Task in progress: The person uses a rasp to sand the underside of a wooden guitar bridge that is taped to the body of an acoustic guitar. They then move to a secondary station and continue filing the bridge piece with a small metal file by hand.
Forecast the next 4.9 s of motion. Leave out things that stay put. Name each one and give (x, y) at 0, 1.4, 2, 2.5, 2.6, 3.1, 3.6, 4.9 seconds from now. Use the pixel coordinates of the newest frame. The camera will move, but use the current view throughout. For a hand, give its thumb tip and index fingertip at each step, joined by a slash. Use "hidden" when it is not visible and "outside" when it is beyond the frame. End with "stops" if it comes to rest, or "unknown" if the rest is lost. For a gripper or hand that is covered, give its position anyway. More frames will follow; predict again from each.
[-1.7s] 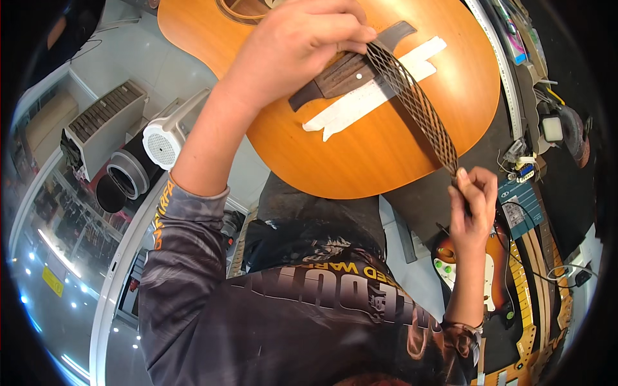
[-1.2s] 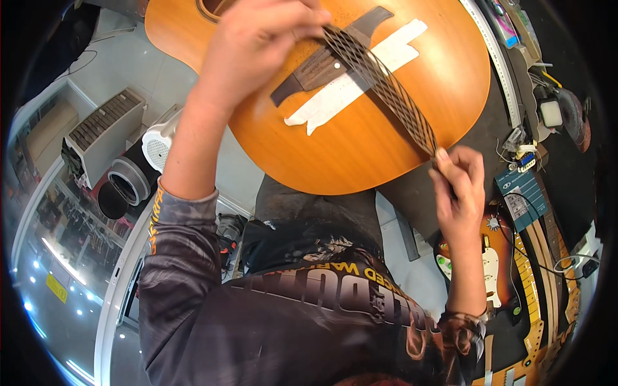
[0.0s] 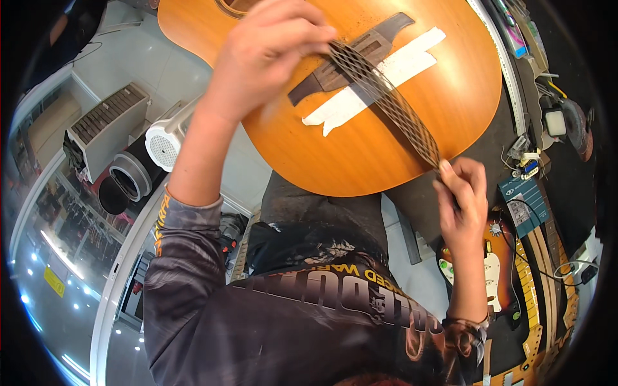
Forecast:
saw rasp with red handle: (402, 114) (391, 128) (388, 136) (370, 115) (382, 131) (372, 121) (378, 121) (268, 88)
left hand: (327, 38)/(329, 29) (321, 60)/(328, 48) (320, 62)/(324, 50) (293, 44)/(298, 34) (312, 59)/(319, 50) (297, 50)/(301, 42) (313, 52)/(320, 44) (275, 102)/(261, 54)
right hand: (439, 179)/(442, 163) (425, 190)/(430, 175) (420, 198)/(424, 183) (410, 187)/(414, 168) (414, 196)/(418, 181) (411, 186)/(413, 169) (414, 188)/(418, 172) (298, 177)/(296, 138)

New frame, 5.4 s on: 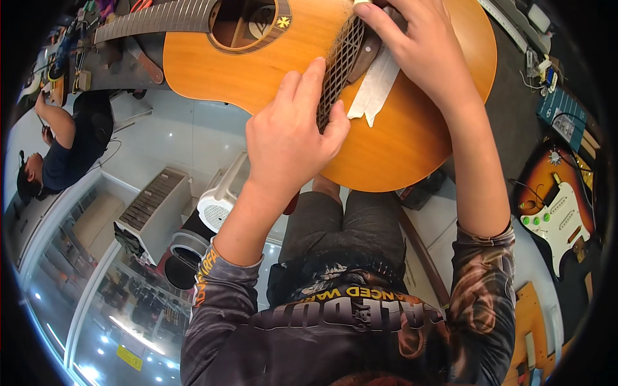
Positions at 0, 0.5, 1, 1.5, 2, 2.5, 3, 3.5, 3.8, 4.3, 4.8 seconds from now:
saw rasp with red handle: (331, 92) (334, 67) (337, 51) (339, 40) (337, 42) (340, 48) (339, 32) (337, 50) (342, 45) (345, 45) (346, 16)
left hand: (333, 102)/(321, 61) (345, 72)/(325, 33) (349, 58)/(334, 22) (351, 50)/(336, 17) (346, 50)/(333, 16) (350, 50)/(336, 21) (345, 44)/(333, 12) (347, 53)/(335, 21) (352, 55)/(338, 26) (353, 52)/(341, 21) (355, 28)/outside
right hand: (370, 5)/outside outside outside outside outside outside outside outside outside outside outside

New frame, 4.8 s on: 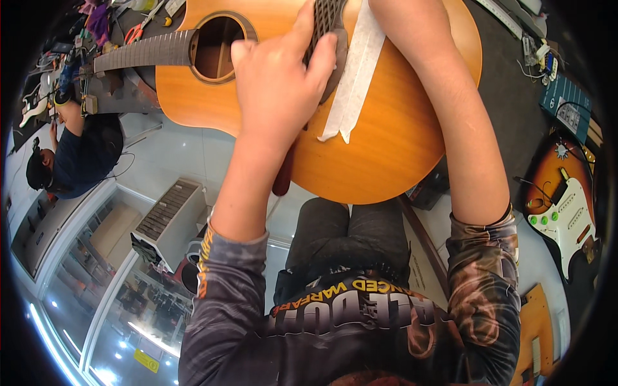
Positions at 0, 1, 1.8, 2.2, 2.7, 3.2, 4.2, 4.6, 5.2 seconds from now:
saw rasp with red handle: (321, 31) (270, 84) (202, 167) (203, 184) (202, 183) (216, 172) (219, 187) (215, 196) (214, 194)
left hand: (330, 42)/(314, 13) (248, 20)/outside (167, 140)/(193, 88) (174, 163)/(191, 117) (177, 167)/(192, 124) (192, 162)/(209, 120) (198, 180)/(213, 140) (195, 193)/(208, 153) (196, 193)/(209, 155)
right hand: outside outside outside (378, 60)/(343, 48) (396, 55)/(372, 45) (404, 68)/(386, 47) (402, 65)/(384, 47) (363, 89)/(331, 65) (372, 63)/(342, 45)

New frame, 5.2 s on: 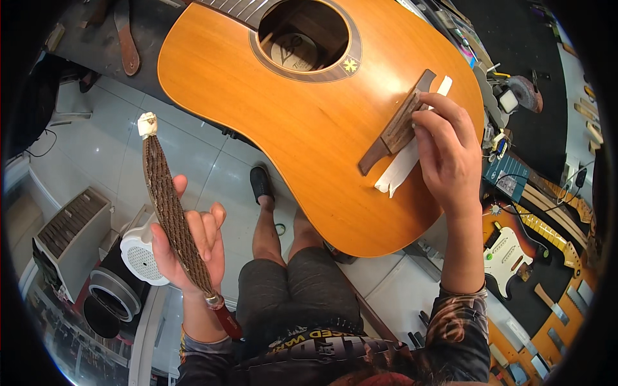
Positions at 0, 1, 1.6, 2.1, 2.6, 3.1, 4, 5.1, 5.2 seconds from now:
saw rasp with red handle: (178, 230) (210, 207) (349, 140) (398, 234) (397, 288) (324, 313) (253, 354) (308, 136) (322, 133)
left hand: (147, 223)/(180, 169) (176, 196)/(213, 142) (352, 150)/(349, 93) (436, 211)/(352, 114) (388, 356)/(339, 255) (300, 338)/(301, 312) (264, 368)/(279, 356) (337, 235)/(305, 157) (343, 230)/(306, 149)
right hand: (418, 129)/(413, 106) (437, 118)/(441, 94) (433, 117)/(438, 98) (412, 254)/(387, 217) (388, 314)/(388, 301) (324, 333)/(302, 322) (270, 362)/(246, 331) (332, 200)/(313, 185) (335, 181)/(335, 150)

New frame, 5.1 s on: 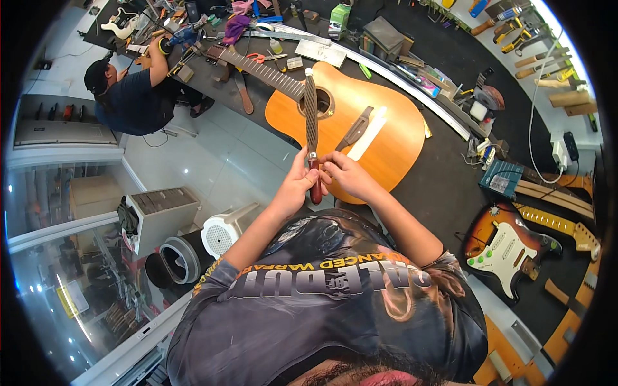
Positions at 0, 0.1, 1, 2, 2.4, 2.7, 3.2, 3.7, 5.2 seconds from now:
saw rasp with red handle: (312, 135) (313, 132) (313, 138) (328, 141) (331, 140) (335, 142) (337, 142) (334, 141) (351, 137)
left hand: (316, 163)/(312, 143) (317, 161)/(313, 141) (313, 164)/(313, 145) (320, 167)/(324, 147) (319, 158)/(329, 154) (319, 158)/(335, 155) (319, 161)/(337, 160) (328, 158)/(322, 151) (343, 155)/(343, 135)
right hand: (324, 162)/(321, 160) (331, 160)/(334, 149) (364, 144)/(360, 123) (359, 153)/(356, 142) (355, 148)/(352, 138) (345, 131)/(342, 126) (342, 131)/(342, 130) (365, 122)/(364, 118) (381, 89)/(385, 87)

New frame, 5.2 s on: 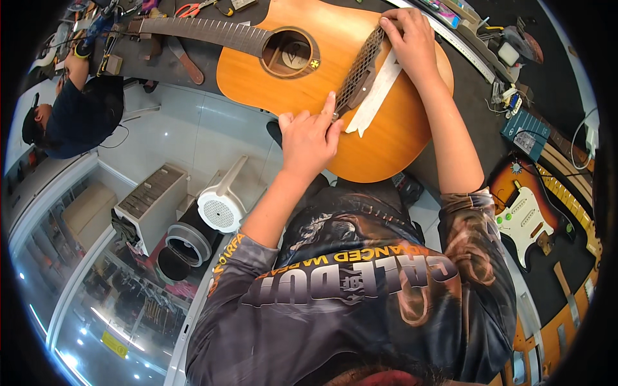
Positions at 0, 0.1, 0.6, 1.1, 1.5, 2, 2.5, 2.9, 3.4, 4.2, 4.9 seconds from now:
saw rasp with red handle: (348, 93) (345, 93) (333, 112) (348, 94) (350, 87) (350, 87) (353, 96) (360, 81) (354, 94) (357, 85) (357, 85)
left hand: (340, 120)/(335, 93) (334, 120)/(330, 94) (331, 132)/(323, 104) (346, 113)/(340, 84) (347, 108)/(341, 80) (347, 106)/(341, 81) (351, 115)/(349, 88) (357, 105)/(354, 80) (354, 113)/(351, 87) (358, 106)/(353, 80) (356, 108)/(351, 85)
right hand: (382, 20)/(387, 16) (386, 24)/(390, 18) (368, 39)/(375, 31) (370, 40)/(379, 34) (371, 35)/(381, 29) (375, 34)/(384, 29) (382, 42)/(392, 38) (385, 33)/(397, 32) (384, 38)/(394, 35) (381, 34)/(390, 31) (383, 33)/(393, 31)

